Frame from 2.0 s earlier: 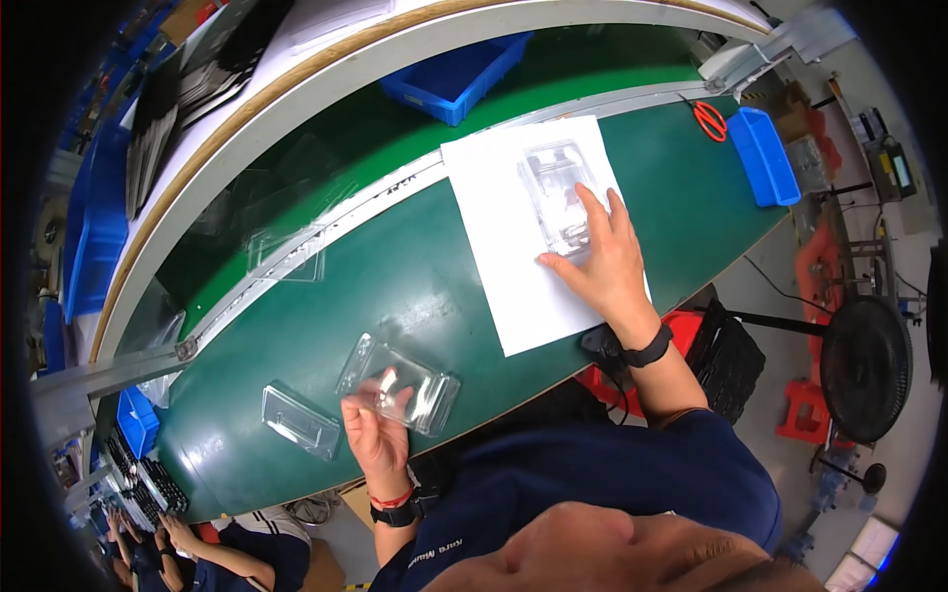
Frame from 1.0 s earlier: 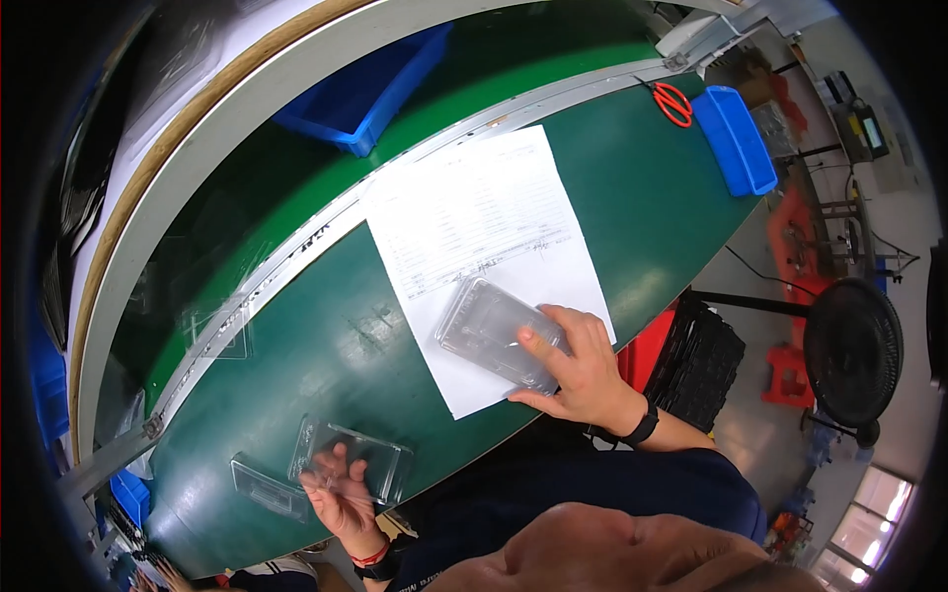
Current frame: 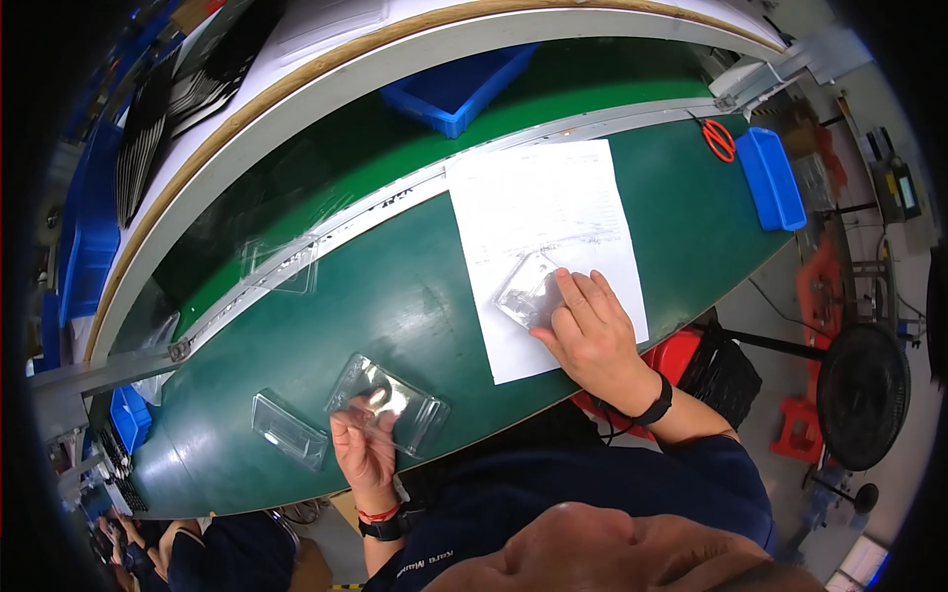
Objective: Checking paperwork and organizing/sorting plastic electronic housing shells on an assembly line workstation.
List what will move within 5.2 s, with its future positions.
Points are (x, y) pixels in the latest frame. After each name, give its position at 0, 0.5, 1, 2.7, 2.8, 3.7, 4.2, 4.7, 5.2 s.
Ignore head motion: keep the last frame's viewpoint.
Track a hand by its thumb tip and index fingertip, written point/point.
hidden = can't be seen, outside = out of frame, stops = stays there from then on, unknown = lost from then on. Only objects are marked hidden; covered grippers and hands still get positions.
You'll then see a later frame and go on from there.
stack of clear plastic shells: (542, 299) (561, 286) (557, 270) (548, 298) (539, 303) (551, 322) stops
clear plastic shells with hang tabs: (388, 403) (391, 407) (396, 394) (402, 409) (394, 416) (404, 430) (364, 412) (348, 396) (348, 410)
clear plastic shell cover: hidden hidden hidden hidden hidden hidden hidden (318, 196) (336, 163)
left hand: (349, 431)/(350, 426) (378, 406)/(381, 404) (384, 378)/(389, 373) (377, 424)/(378, 418) (364, 430)/(367, 422) (386, 431)/(391, 428) (375, 410)/(357, 391) (355, 400)/(311, 379) (360, 402)/(322, 387)
right hand: (539, 341)/(562, 315) (569, 296)/(569, 264) (563, 266)/(568, 239) (551, 328)/(560, 281) (543, 336)/(552, 288) (409, 446)/(400, 359) (389, 432)/(371, 362) (338, 183)/(355, 162) (377, 145)/(383, 126)

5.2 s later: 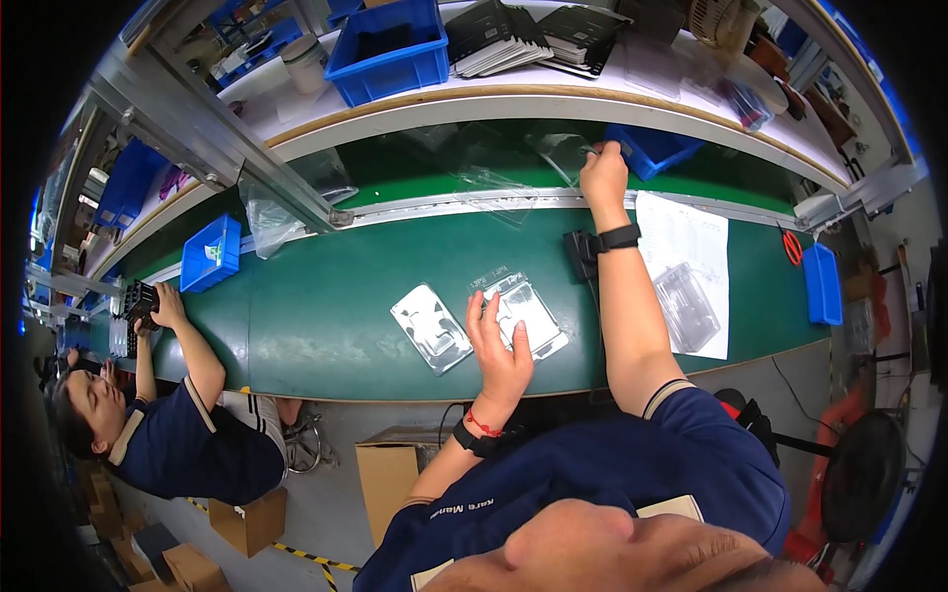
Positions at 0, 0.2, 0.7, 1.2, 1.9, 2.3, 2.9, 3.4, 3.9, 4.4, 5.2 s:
clear plastic shell cover: (563, 157) (538, 207) (500, 290) (490, 290) (596, 303) stops
clear plastic shell cover: hidden hidden hidden hidden hidden hidden hidden hidden (646, 327) (505, 346) (499, 308)
left hand: (518, 325)/(496, 298) (517, 333)/(492, 307) (488, 320)/(467, 294) (483, 332)/(457, 304) (572, 424)/(593, 390) (387, 522)/(410, 513) (654, 343)/(656, 327) (652, 314)/(653, 317) (635, 313)/(626, 295) (489, 341)/(465, 317) (492, 325)/(467, 298)
right hand: (592, 161)/(600, 152) (557, 191)/(552, 182) (521, 265)/(511, 249) (512, 281)/(506, 255) (644, 333)/(680, 283) (667, 341)/(704, 289) (684, 345)/(724, 298) (688, 349)/(713, 302) (685, 347)/(721, 300) (696, 331)/(729, 290) (685, 337)/(731, 287)

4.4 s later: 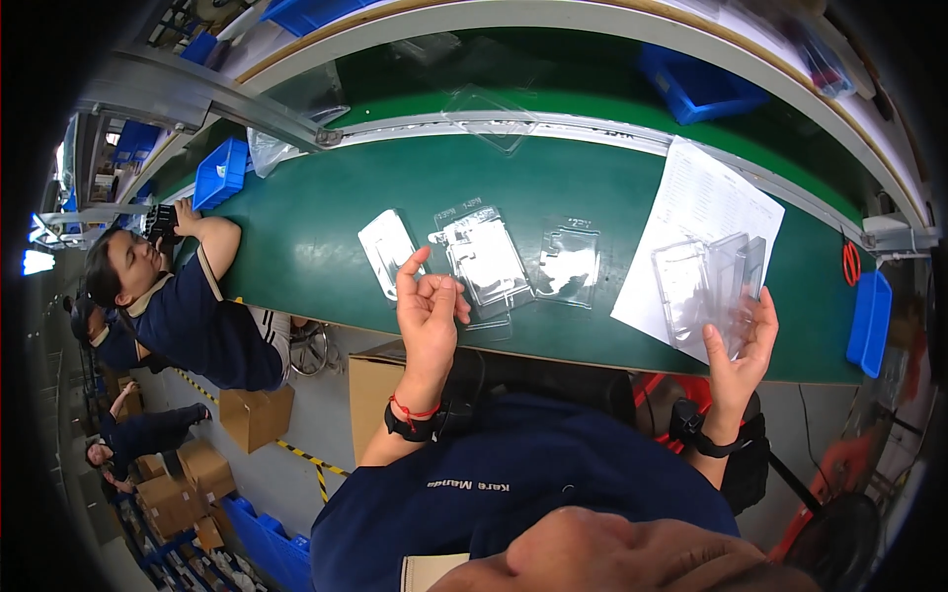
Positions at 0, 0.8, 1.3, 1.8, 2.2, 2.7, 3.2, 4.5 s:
stack of clear plastic shells: (714, 290) (712, 283) (730, 303) (709, 298) (709, 303) (726, 303) (748, 310) (740, 303)
clear plastic shell cover: (471, 289) (477, 244) hidden hidden hidden hidden hidden hidden
clear plastic shell cover: hidden hidden hidden hidden (673, 291) (625, 286) (618, 283) (667, 295)
white printed paper sheet: (699, 247) (699, 247) (699, 247) (699, 247) (718, 271) stops
left hand: (452, 280)/(433, 250) (464, 262)/(441, 229) (594, 317)/(597, 300) (654, 297)/(634, 244) (665, 297)/(654, 243) (618, 268)/(604, 225) (614, 261)/(624, 246) (605, 298)/(604, 247)
right hand: (707, 328)/(762, 291) (690, 331)/(764, 289) (708, 342)/(777, 309) (689, 336)/(756, 306) (689, 335)/(754, 309) (705, 334)/(758, 311) (724, 339)/(759, 312) (715, 334)/(759, 309)

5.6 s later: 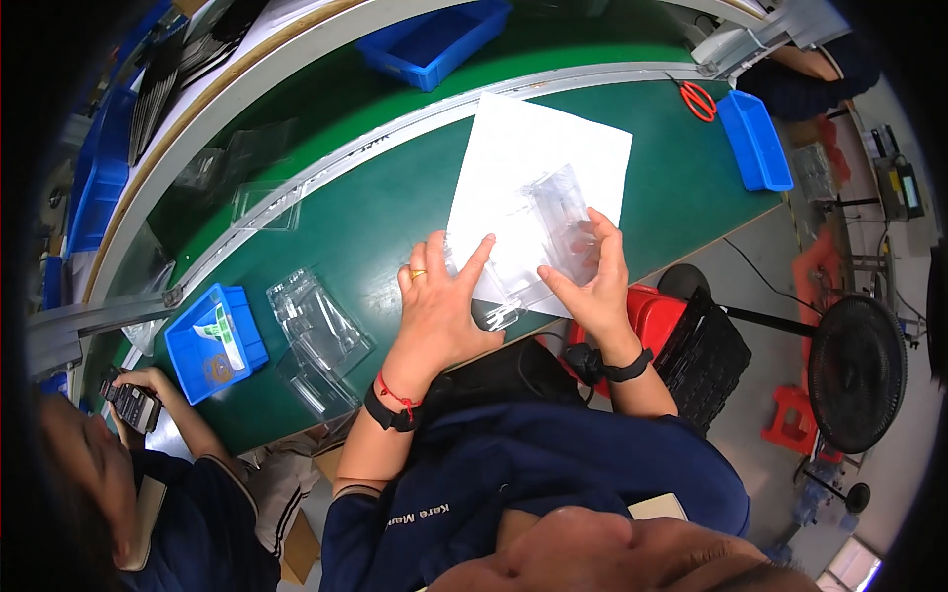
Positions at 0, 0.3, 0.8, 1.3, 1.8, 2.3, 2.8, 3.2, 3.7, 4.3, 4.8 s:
stack of clear plastic shells: (554, 229) (551, 236) (557, 235) (530, 261) (546, 223) (534, 218) (553, 184) stops
clear plastic shells with hang tabs: (318, 321) (318, 321) (318, 321) (318, 321) (318, 321) (318, 321) (318, 321) (318, 321) (314, 314) (322, 309) (322, 292)
clear molded plastic tray: (315, 385) (315, 385) (315, 385) (315, 385) (315, 385) (315, 385) (315, 385) (306, 367) (294, 383) stops
left hand: (491, 330)/(492, 241) (506, 325)/(510, 228) (513, 284)/(451, 221) (512, 265)/(486, 239) (429, 359)/(417, 326) (499, 313)/(487, 274) (482, 351)/(468, 314) (352, 355)/(313, 337) (326, 373)/(293, 359) (330, 329)/(328, 316) (314, 315)/(318, 293)
right hand: (543, 273)/(590, 213) (550, 269)/(597, 213) (545, 274)/(593, 217) (522, 286)/(553, 216) (547, 265)/(577, 195) (548, 265)/(568, 192) (552, 234)/(592, 155) (385, 326)/(384, 254) (338, 356)/(314, 285) (354, 350)/(333, 269) (345, 321)/(335, 250)

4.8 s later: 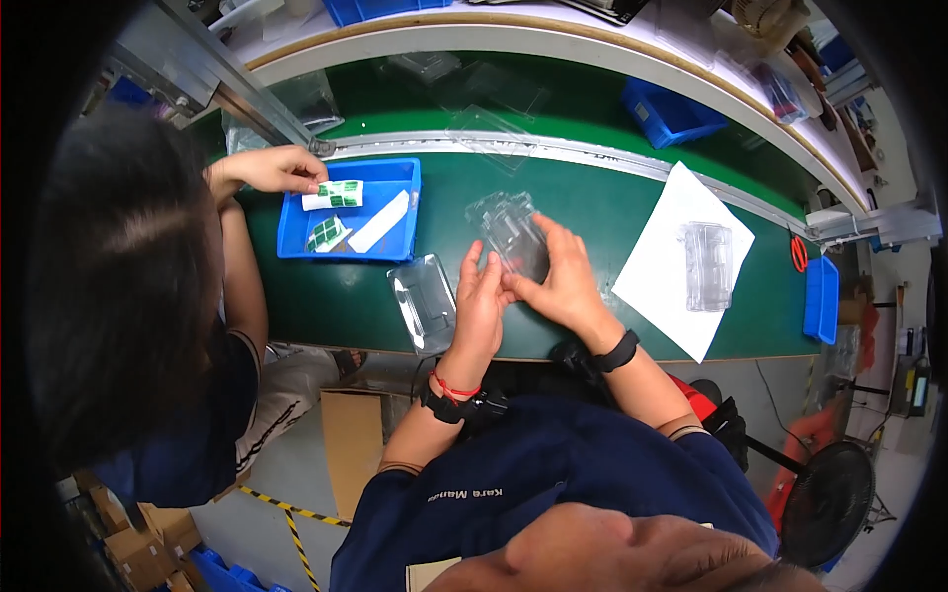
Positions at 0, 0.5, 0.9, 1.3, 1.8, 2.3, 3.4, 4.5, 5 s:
clear plastic shells with hang tabs: (512, 240) (499, 270) (502, 275) (496, 267) (519, 277) (523, 274) (535, 276) stops
clear molded plastic tray: (424, 303) (424, 303) (424, 303) (424, 303) (424, 303) (424, 303) (428, 298) (448, 308) (447, 349)
clear plastic shell cover: (508, 89) (508, 89) (503, 90) (511, 184) hidden hidden hidden hidden hidden
left hand: (490, 254)/(485, 240) (497, 269)/(505, 228) (493, 267)/(509, 227) (496, 263)/(498, 218) (519, 281)/(533, 234) (524, 256)/(469, 225) (483, 320)/(433, 281) (429, 329)/(434, 299) (417, 337)/(405, 291)
right hand: (514, 277)/(543, 215) (518, 269)/(518, 213) (524, 117)/(529, 76) (535, 242)/(548, 171) (521, 340)/(557, 243) (539, 335)/(552, 249) (576, 298)/(596, 244) (474, 341)/(467, 314) (482, 346)/(464, 365)

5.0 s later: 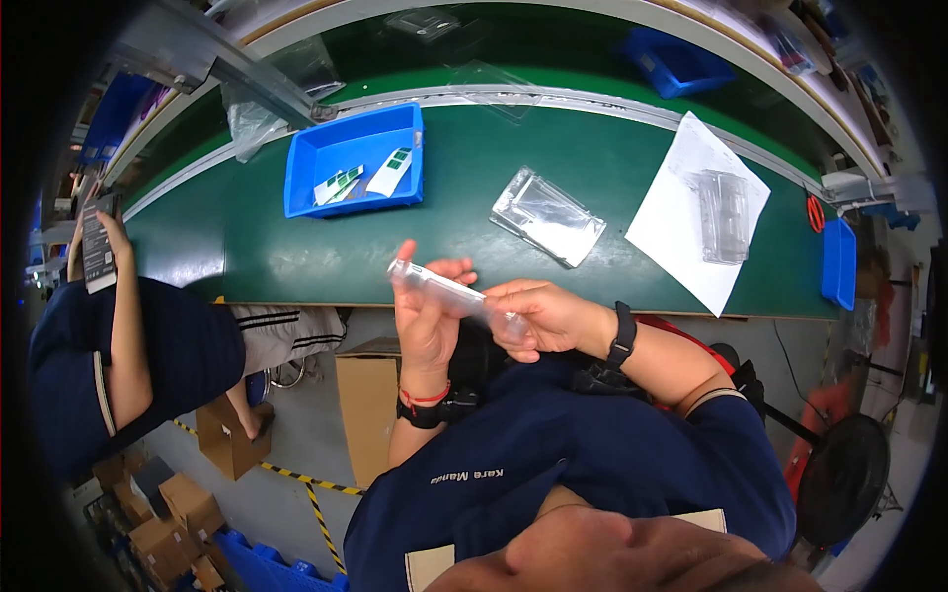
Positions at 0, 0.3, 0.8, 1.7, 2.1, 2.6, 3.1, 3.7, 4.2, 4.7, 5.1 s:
clear molded plastic tray: (456, 297) (481, 261) (419, 256) (419, 267) (419, 263) (419, 262) (420, 257) (404, 251) stops
clear molded plastic tray: (424, 24) (424, 24) (424, 24) (424, 24) (424, 24) (437, 38) (403, 36) (449, 203) (444, 259) (390, 273) (339, 295)
left hand: (425, 286)/(413, 242) (430, 259)/(422, 244) (390, 252)/(360, 239) (385, 272)/(370, 265) (382, 269)/(372, 262) (384, 269)/(378, 265) (383, 265)/(378, 260) (494, 248)/(441, 189) (453, 234)/(466, 190) (426, 288)/(413, 224) (354, 312)/(329, 268)
right hand: (493, 294)/(475, 315) (527, 262)/(496, 280) (609, 121)/(609, 98) (478, 12)/outside (461, 31)/(470, 11) (459, 36)/(469, 17) (488, 84)/(469, 27) (517, 246)/(509, 149) (510, 264)/(510, 182) (498, 118)/(497, 93) (462, 44)/(468, 28)

